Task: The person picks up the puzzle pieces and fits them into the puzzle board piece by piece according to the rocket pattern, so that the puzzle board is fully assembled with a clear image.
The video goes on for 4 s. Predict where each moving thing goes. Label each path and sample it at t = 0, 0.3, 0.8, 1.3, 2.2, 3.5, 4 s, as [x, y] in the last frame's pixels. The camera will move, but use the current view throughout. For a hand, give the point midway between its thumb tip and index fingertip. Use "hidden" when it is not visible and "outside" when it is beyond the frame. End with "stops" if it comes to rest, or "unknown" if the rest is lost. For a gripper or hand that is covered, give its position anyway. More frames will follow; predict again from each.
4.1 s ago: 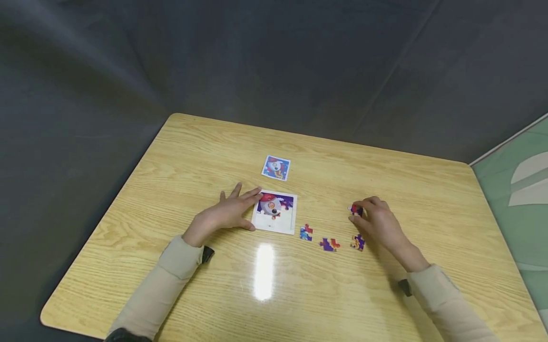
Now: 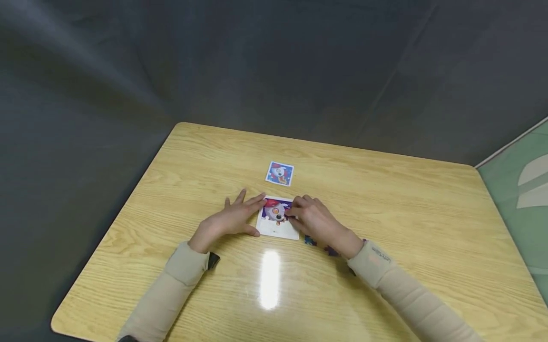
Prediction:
blue and red puzzle piece: [310, 240] [310, 240] [310, 240] [309, 238] [303, 249] [266, 227] [264, 226]
right hand: [293, 219] [294, 221] [308, 220] [316, 238] [306, 249] [271, 230] [270, 225]

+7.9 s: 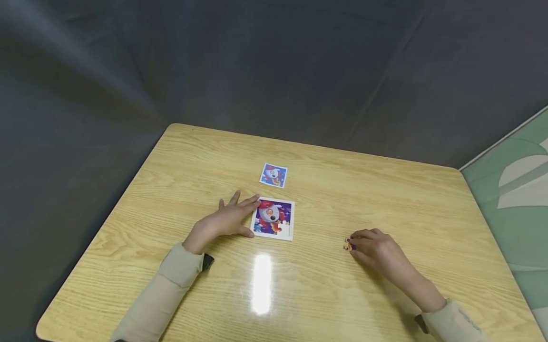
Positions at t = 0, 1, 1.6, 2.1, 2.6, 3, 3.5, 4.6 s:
yellow and purple puzzle piece: [350, 245] [292, 227] [283, 228] stops
right hand: [357, 249] [297, 231] [288, 229] stops

